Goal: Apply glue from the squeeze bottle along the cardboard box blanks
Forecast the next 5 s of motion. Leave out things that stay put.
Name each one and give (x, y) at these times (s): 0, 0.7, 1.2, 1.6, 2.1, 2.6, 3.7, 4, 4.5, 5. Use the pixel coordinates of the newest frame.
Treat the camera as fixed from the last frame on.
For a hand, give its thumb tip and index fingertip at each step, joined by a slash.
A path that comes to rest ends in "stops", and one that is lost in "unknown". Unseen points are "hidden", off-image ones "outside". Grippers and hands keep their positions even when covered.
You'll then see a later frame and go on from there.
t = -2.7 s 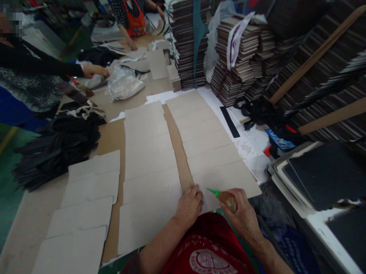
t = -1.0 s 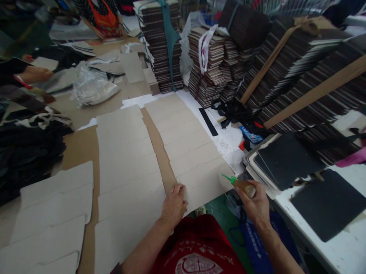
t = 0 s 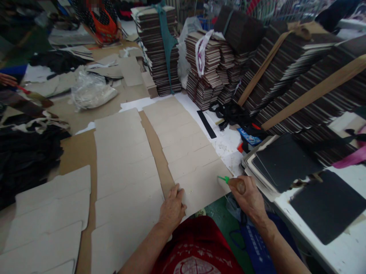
glue squeeze bottle with green nozzle: (237, 183) (224, 162) (224, 159) (223, 158) (209, 170) (196, 172) (199, 159) (189, 153) (188, 150) (187, 151)
left hand: (182, 206)/(183, 192) (182, 208)/(183, 191) (182, 208)/(183, 192) (182, 208)/(183, 192) (184, 209)/(182, 185) (183, 209)/(182, 184) (184, 210)/(183, 184) (177, 196)/(180, 184) (172, 171)/(176, 168) (172, 170)/(175, 169)
right hand: (232, 186)/(237, 179) (220, 165)/(224, 158) (222, 161)/(224, 154) (221, 161)/(223, 154) (206, 174)/(208, 164) (194, 175)/(194, 167) (192, 162)/(199, 154) (185, 157)/(188, 149) (186, 154)/(186, 147) (185, 153)/(187, 146)

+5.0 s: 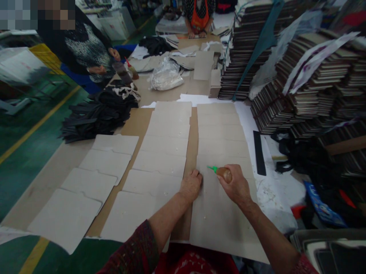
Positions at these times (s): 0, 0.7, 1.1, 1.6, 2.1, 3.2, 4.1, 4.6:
glue squeeze bottle with green nozzle: (224, 174) (264, 180) (263, 178) (261, 177) (258, 158) (258, 152) (220, 150) (222, 149)
left hand: (197, 181)/(201, 181) (195, 183)/(200, 175) (195, 183)/(201, 175) (196, 184)/(201, 175) (194, 183)/(200, 174) (194, 184)/(200, 175) (196, 172)/(201, 168) (197, 165)/(200, 163)
right hand: (221, 175)/(226, 168) (257, 182)/(265, 176) (258, 180)/(264, 174) (255, 178)/(263, 172) (251, 159)/(259, 154) (249, 153)/(258, 148) (217, 153)/(219, 147) (220, 153)/(221, 147)

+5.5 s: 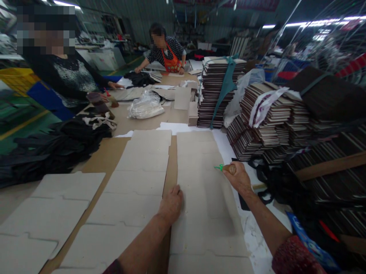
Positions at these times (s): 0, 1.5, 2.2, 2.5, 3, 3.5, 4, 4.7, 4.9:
glue squeeze bottle with green nozzle: (229, 168) (221, 162) (203, 165) (202, 164) (200, 163) (224, 156) (224, 150) (220, 148) (220, 148)
left hand: (174, 205)/(181, 195) (175, 203)/(186, 196) (175, 207)/(182, 195) (176, 207)/(182, 195) (175, 208)/(182, 196) (176, 176)/(183, 169) (177, 173)/(181, 169) stops
right hand: (225, 170)/(230, 165) (216, 164)/(224, 160) (199, 168)/(203, 162) (198, 168)/(201, 162) (198, 166)/(200, 160) (218, 155)/(226, 152) (219, 151)/(225, 147) (218, 149)/(220, 145) (218, 150)/(220, 146)

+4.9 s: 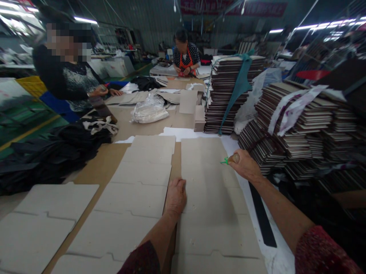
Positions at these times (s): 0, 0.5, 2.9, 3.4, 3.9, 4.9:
glue squeeze bottle with green nozzle: (233, 159) (231, 156) (229, 143) (222, 141) (227, 141) (197, 143)
right hand: (230, 161)/(233, 157) (224, 158)/(232, 153) (225, 145)/(229, 141) (220, 143)/(222, 139) (220, 143)/(225, 139) (195, 146)/(197, 141)

